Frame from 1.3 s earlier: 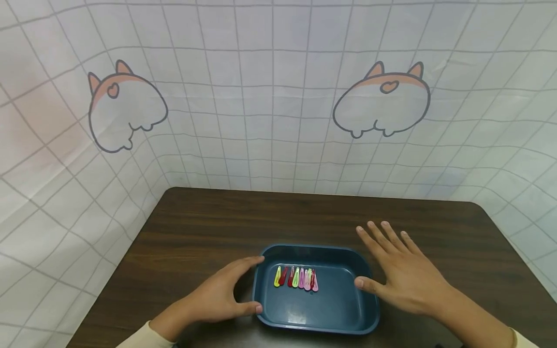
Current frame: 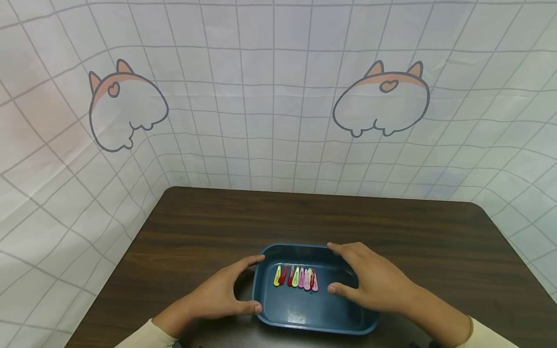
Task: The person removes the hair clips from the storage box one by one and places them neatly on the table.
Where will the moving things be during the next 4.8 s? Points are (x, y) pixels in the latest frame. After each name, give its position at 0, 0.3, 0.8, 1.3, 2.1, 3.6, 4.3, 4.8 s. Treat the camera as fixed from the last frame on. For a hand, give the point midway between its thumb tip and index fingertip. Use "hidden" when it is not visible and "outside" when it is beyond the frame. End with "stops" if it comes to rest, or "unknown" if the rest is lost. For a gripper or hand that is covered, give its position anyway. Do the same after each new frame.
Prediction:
light pink hair clip: (306, 280) (306, 280) (306, 280) (306, 280) (306, 280) (308, 280) (310, 278) (315, 272)
right hand: (325, 263) (320, 266) (312, 270) (307, 272) (304, 274) (303, 277) (305, 274) (310, 269)

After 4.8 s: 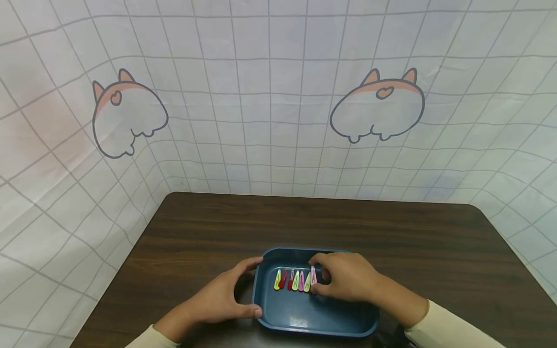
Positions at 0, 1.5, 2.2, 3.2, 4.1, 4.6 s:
light pink hair clip: (313, 276) (343, 261) (356, 260) (373, 261) (386, 264) (390, 268)
right hand: (309, 272) (338, 258) (349, 257) (367, 257) (378, 260) (381, 263)

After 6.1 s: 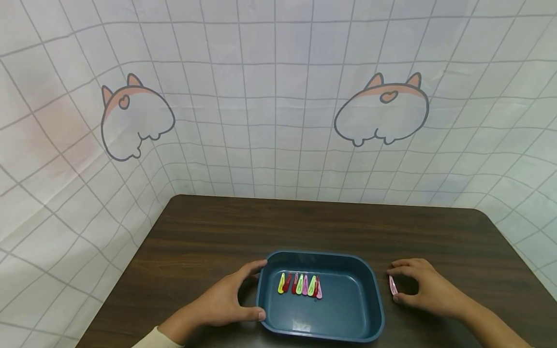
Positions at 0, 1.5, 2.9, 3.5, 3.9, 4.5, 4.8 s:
right hand: (384, 280) (375, 265) (330, 274) (322, 278) (316, 280) (311, 282) (311, 283)

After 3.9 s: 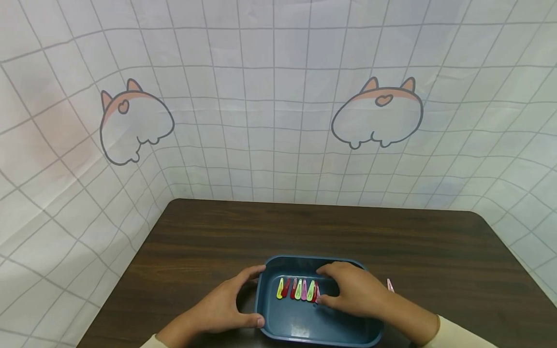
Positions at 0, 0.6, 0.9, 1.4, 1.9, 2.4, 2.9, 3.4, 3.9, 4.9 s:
red hair clip: (315, 292) (315, 292) (315, 292) (315, 292) (315, 292) (315, 292) (315, 291) (316, 289) (322, 284) (342, 277)
right hand: (315, 282) (310, 284) (310, 286) (310, 288) (310, 288) (310, 290) (310, 290) (311, 288) (318, 282) (336, 274)

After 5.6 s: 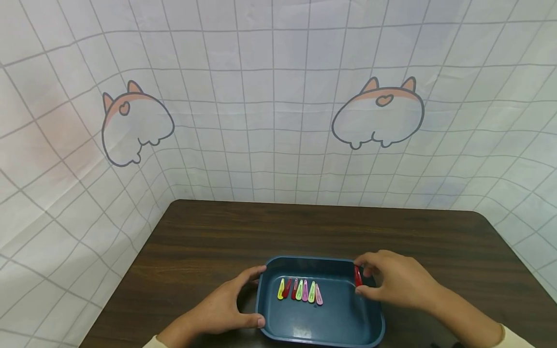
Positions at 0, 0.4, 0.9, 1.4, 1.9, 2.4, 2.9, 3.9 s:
red hair clip: (358, 276) (369, 275) (380, 276) (388, 278) (397, 278) (398, 282) (397, 286) (398, 287)
right hand: (351, 274) (360, 273) (372, 275) (381, 277) (389, 276) (390, 278) (389, 283) (389, 284)

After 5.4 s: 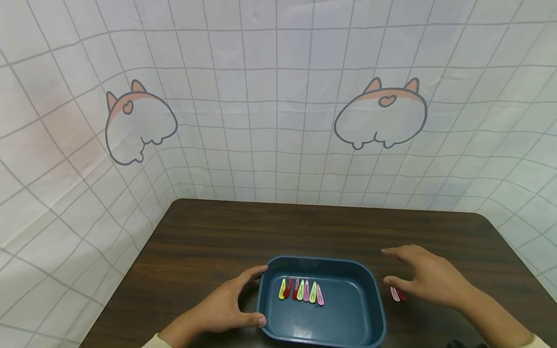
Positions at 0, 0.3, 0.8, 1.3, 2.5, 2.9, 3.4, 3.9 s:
right hand: (378, 262) (370, 262) (357, 264) (346, 267) (329, 278) (324, 281) (317, 285) (314, 288)

